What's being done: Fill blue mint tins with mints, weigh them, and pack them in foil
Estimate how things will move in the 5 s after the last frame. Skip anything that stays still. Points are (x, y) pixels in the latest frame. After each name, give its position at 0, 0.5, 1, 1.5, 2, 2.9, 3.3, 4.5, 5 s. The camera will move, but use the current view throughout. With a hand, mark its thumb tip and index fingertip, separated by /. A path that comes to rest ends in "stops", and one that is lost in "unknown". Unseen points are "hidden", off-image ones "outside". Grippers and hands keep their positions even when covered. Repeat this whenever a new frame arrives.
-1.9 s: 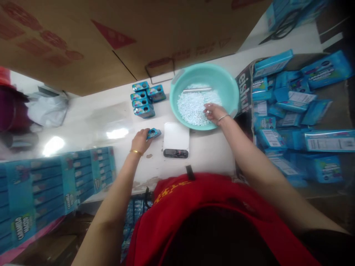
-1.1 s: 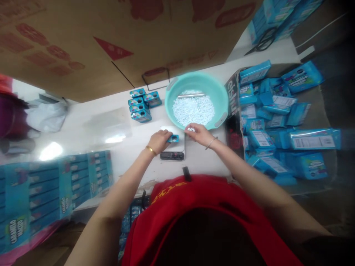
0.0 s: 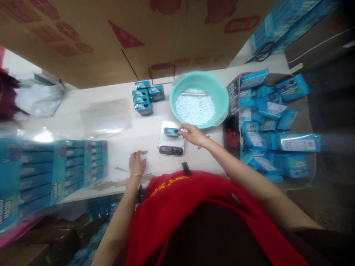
left hand: (145, 159)/(140, 151) (144, 158)/(141, 151) (144, 157)/(140, 151) (144, 157)/(140, 151) (144, 157)/(140, 151) (144, 154)/(140, 150) (148, 136)/(147, 134) (175, 127)/(175, 127) (153, 145)/(153, 144)
right hand: (179, 132)/(180, 133) (177, 133)/(174, 132) (192, 132)/(193, 132) (177, 130)/(179, 134) (175, 130)/(173, 127) (185, 135)/(183, 127) (175, 141)/(173, 134) (189, 122)/(187, 122) (182, 128)/(180, 127)

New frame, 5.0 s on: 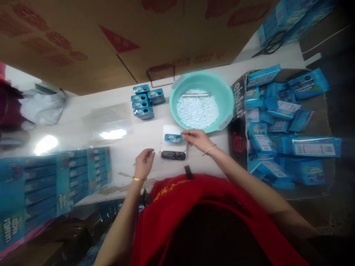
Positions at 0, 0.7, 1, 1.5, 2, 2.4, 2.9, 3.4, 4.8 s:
blue mint tin: (173, 138) (173, 138) (173, 138) (138, 136) (129, 139) stops
blue mint tin: (144, 113) (144, 113) (144, 113) (144, 113) (144, 113) (144, 113) (142, 114) (165, 130) (174, 136)
left hand: (154, 153)/(154, 151) (158, 165)/(159, 164) (169, 154)/(164, 141) (139, 139)/(135, 133) (157, 143)/(156, 138) (151, 163)/(152, 161) (141, 122)/(140, 116) (163, 133)/(163, 133) (156, 157)/(157, 155)
right hand: (183, 137)/(181, 135) (193, 150)/(194, 149) (190, 144)/(189, 142) (186, 144)/(186, 145) (181, 136)/(181, 134) (132, 137)/(133, 136) (163, 136)/(165, 144) (180, 152)/(181, 154) (178, 135)/(175, 135)

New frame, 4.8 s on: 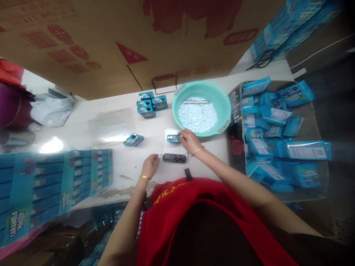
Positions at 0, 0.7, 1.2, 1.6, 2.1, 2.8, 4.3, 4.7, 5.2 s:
blue mint tin: (146, 112) (146, 112) (146, 112) (146, 112) (146, 112) (146, 112) (150, 112) (179, 138) (176, 140)
left hand: (159, 159)/(159, 157) (182, 148)/(181, 137) (149, 153)/(148, 151) (157, 156)/(158, 154) (159, 158)/(160, 156) (158, 152)/(159, 150) (150, 115)/(151, 115) (181, 142)/(180, 141) (152, 156)/(152, 155)
right hand: (180, 137)/(177, 137) (198, 126)/(199, 124) (199, 127)/(196, 126) (193, 128)/(193, 125) (193, 127)/(191, 126) (204, 124)/(202, 124) (195, 123)/(193, 122) (207, 118)/(206, 117) (196, 135)/(197, 134)

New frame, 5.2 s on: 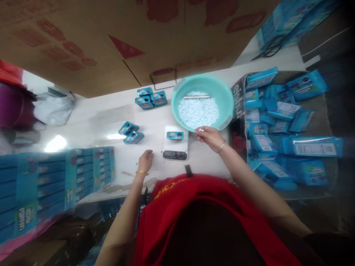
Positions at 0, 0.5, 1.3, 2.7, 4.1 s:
left hand: (152, 154)/(153, 152) (165, 160)/(167, 156) (164, 163)/(164, 161) (164, 151)/(165, 153) (162, 159)/(162, 160)
right hand: (195, 132)/(197, 132) (182, 137)/(181, 137) (191, 123)/(190, 123) (182, 138)/(179, 136) (190, 119)/(192, 113)

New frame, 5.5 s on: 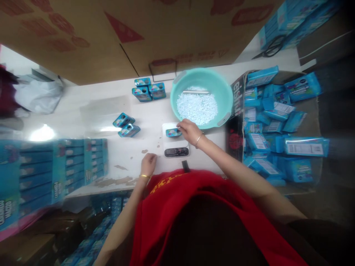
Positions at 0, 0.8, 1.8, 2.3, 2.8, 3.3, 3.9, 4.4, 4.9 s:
blue mint tin: (174, 132) (174, 132) (175, 134) (175, 133) (175, 133) (175, 133) (136, 134) stops
blue mint tin: (141, 93) (141, 93) (141, 93) (141, 93) (141, 93) (141, 93) (141, 93) (141, 91) (178, 129)
left hand: (156, 156)/(157, 158) (167, 147)/(159, 137) (176, 138)/(172, 132) (157, 137)/(154, 133) (156, 142)/(156, 140) (173, 143)/(168, 128) (137, 137)/(131, 130) (142, 95)/(144, 96) (179, 133)/(178, 135)
right hand: (180, 128)/(176, 128) (192, 120)/(191, 115) (191, 136)/(191, 135) (198, 144)/(196, 143) (198, 146)/(196, 144) (194, 144)/(193, 145) (186, 144)/(185, 146) (203, 113)/(200, 116) (184, 119)/(184, 106)

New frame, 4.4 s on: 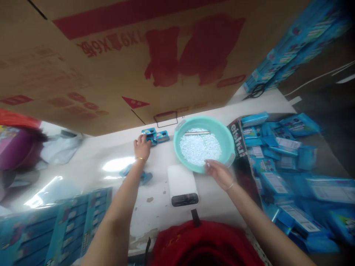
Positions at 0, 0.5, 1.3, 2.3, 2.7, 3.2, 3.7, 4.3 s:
blue mint tin: (150, 140) (186, 176) (183, 180) stops
left hand: (150, 143)/(152, 144) (188, 181)/(187, 182) (169, 212)/(169, 211) (169, 215)/(169, 214) (168, 215)/(168, 214) (169, 214)/(169, 214) stops
right hand: (209, 161)/(207, 162) (191, 160)/(189, 147) (201, 163)/(202, 161) (189, 180)/(185, 177) (206, 176)/(206, 175) (192, 181)/(190, 180) (188, 175)/(188, 177) (197, 175)/(199, 178)

